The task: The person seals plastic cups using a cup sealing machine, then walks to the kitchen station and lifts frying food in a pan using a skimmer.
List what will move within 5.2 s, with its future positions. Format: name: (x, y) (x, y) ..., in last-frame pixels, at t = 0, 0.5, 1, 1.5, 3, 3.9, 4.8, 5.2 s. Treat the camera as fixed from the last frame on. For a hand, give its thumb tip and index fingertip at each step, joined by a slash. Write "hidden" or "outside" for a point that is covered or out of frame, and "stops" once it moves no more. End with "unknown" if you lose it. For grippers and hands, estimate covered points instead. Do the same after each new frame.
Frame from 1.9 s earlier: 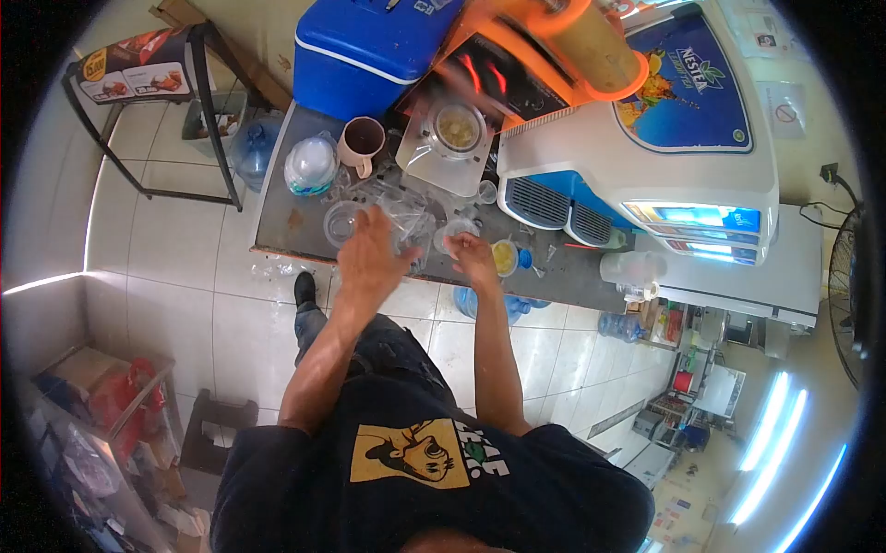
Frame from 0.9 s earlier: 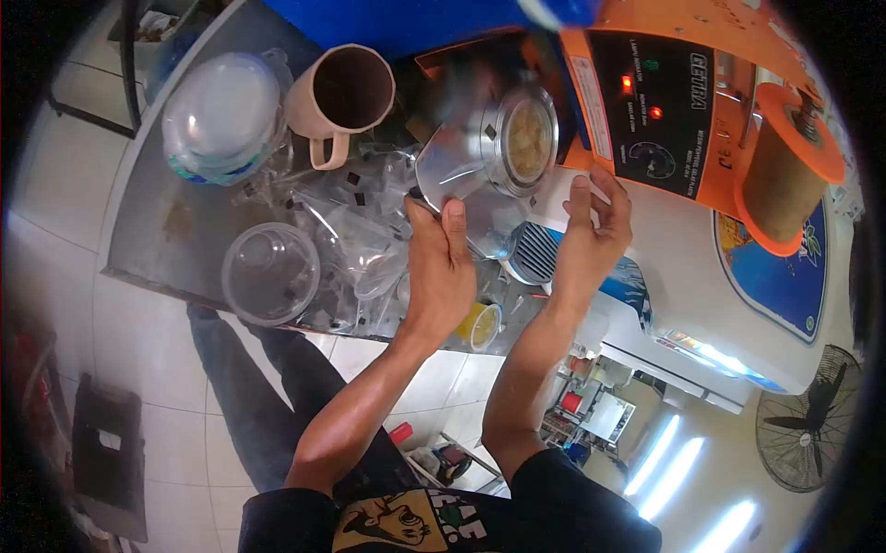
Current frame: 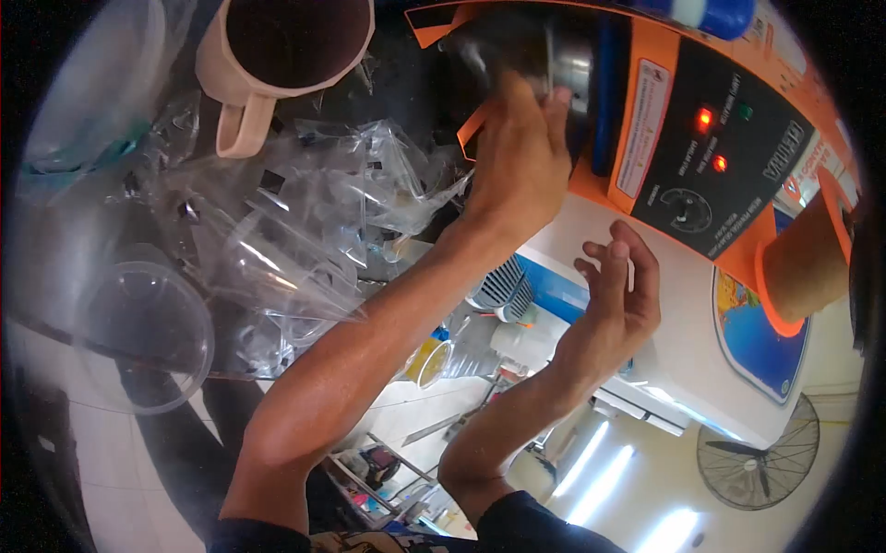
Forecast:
metal sliding tray of the cup sealer: (526, 62) (533, 48) (533, 46) (532, 54) (534, 50) (531, 42) (566, 114) (575, 113)
metal sealer lever with black grip: hidden hidden hidden hidden hidden (801, 345) (691, 381) (696, 369)
left hand: (559, 98)/(529, 98) (570, 81)/(536, 57) (574, 75)/(544, 75) (565, 80)/(538, 83) (565, 83)/(540, 86) (567, 77)/(546, 81) (562, 84)/(537, 91) (568, 79)/(551, 80)
right hand: (618, 240)/(619, 225) (690, 308)/(698, 286) (816, 336)/(801, 314) (838, 226)/(831, 229) (813, 272)/(818, 268) (812, 334)/(802, 350) (686, 470)/(672, 458) (686, 463)/(677, 447)

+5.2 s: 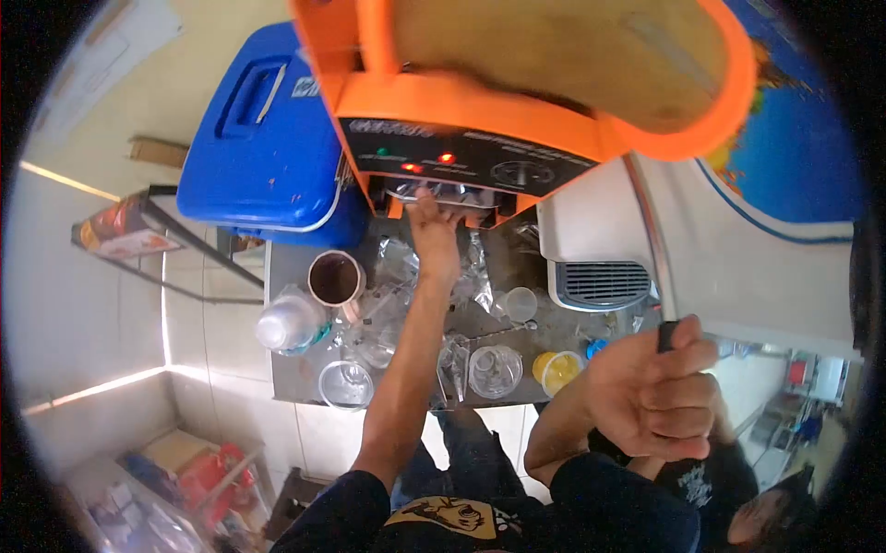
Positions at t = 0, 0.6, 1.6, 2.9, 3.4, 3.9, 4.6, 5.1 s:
metal sealer lever with black grip: (666, 304) (706, 310) (677, 261) (713, 296) (740, 291) (721, 275) (670, 282) (676, 251)
right hand: (700, 457)/(654, 429) (732, 455)/(670, 415) (673, 291)/(675, 325) (726, 448)/(655, 411) (739, 444)/(665, 405) (724, 444)/(649, 405) (681, 445)/(619, 410) (694, 426)/(631, 396)

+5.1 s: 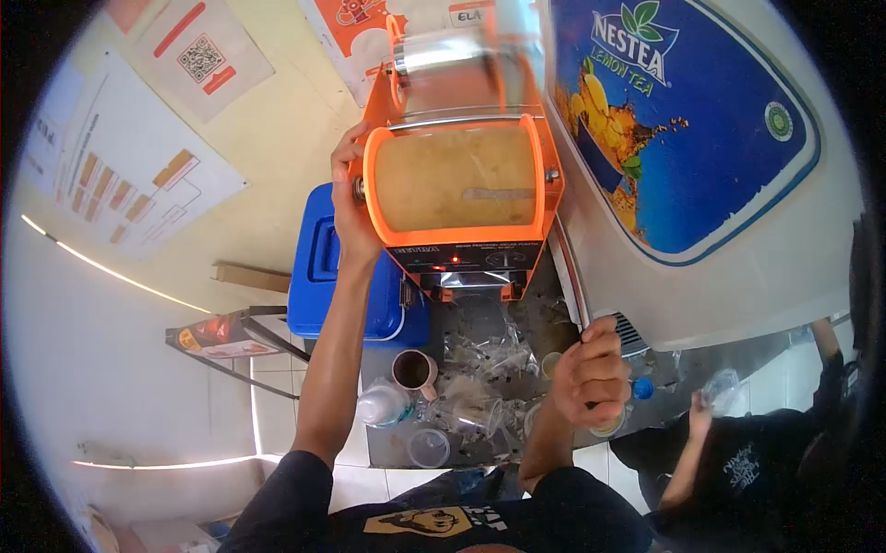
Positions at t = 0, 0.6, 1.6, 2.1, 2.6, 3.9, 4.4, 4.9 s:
metal sealer lever with black grip: (581, 307) (594, 304) (523, 32) hidden hidden (576, 328) (571, 312) (587, 317)
left hand: (339, 162)/(378, 150) (348, 176)/(376, 162) (334, 188)/(371, 171) unknown
right hand: (619, 413)/(579, 402) (642, 396)/(602, 387) outside unknown

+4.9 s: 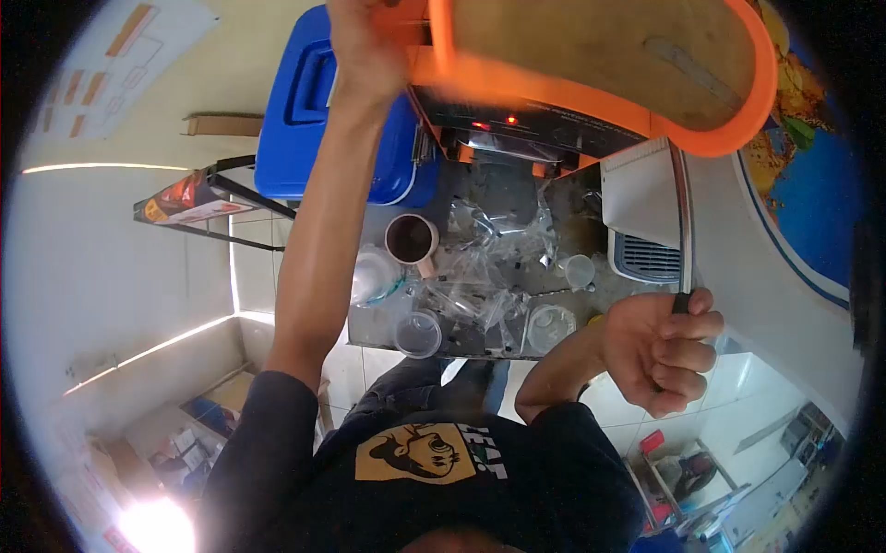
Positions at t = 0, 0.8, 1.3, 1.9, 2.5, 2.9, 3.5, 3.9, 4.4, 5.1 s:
metal sliding tray of the cup sealer: (505, 147) (505, 147) (505, 147) (505, 147) (505, 147) (505, 147) (515, 150) (508, 185) (505, 206) (464, 236)
clear plastic cup of pale yellow drink: hidden hidden hidden hidden hidden hidden hidden (515, 148) (513, 164) (483, 195)
metal sealer lever with black grip: (685, 270) (706, 266) (739, 285) (731, 268) hidden hidden hidden hidden hidden hidden
left hand: outside outside outside outside outside (324, 9)/outside (448, 152)/(482, 134) (446, 217)/(474, 206) (452, 240)/(470, 233) (503, 279)/(498, 276)
right hand: (685, 410)/(657, 375) (698, 405)/(672, 367) (702, 407)/(669, 360) (691, 415)/(664, 362) unknown

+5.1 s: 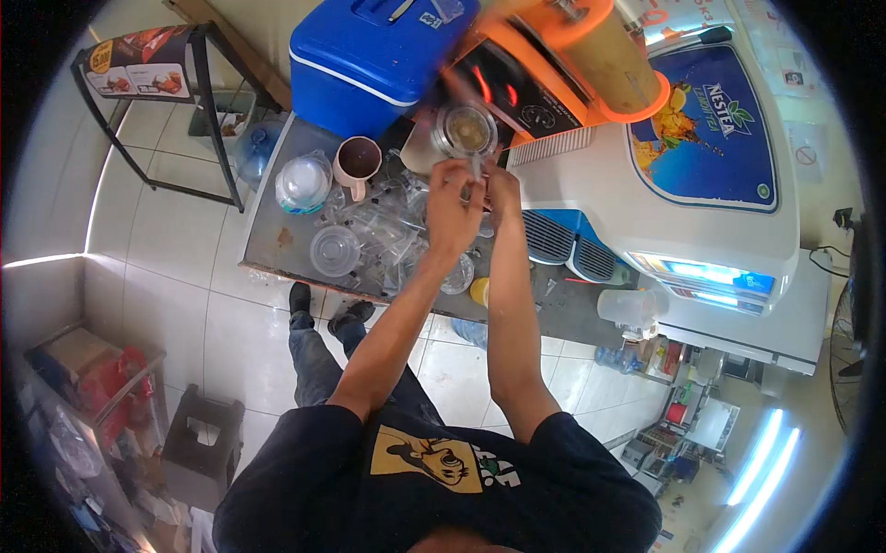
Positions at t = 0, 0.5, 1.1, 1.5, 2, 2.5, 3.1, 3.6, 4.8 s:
clear plastic film sheet: (471, 165) (459, 179) (455, 173) (454, 171) (456, 174) (454, 185) (456, 175) (453, 184) (455, 199)
left hand: (477, 181)/(470, 180) (418, 176)/(410, 183) (417, 167)/(425, 174) (418, 167)/(425, 170) (419, 168)/(426, 173) (416, 184)/(425, 183) (420, 179)/(428, 181) (418, 180)/(428, 182) (439, 214)/(436, 223)
right hand: (482, 163)/(479, 169) (507, 165)/(510, 166) outside outside outside (594, 2)/outside outside outside (531, 172)/(537, 174)

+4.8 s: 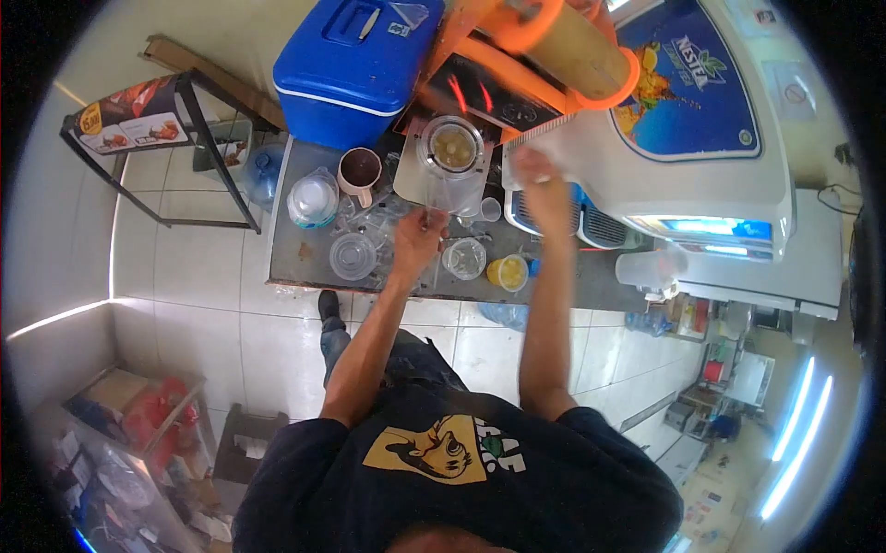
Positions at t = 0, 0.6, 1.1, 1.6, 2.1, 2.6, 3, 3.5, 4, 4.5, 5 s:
left hand: (440, 209)/(440, 217) (397, 189)/(412, 192) (397, 178)/(413, 166) unknown
right hand: (516, 157)/(525, 157) (483, 165)/(476, 166) (461, 191)/(462, 200) (481, 163)/(480, 171) (482, 142)/(483, 149) (485, 154)/(485, 152) (474, 157)/(479, 158) (467, 168)/(466, 172) (478, 159)/(497, 154) (454, 169)/(452, 156) (439, 158)/(447, 155)

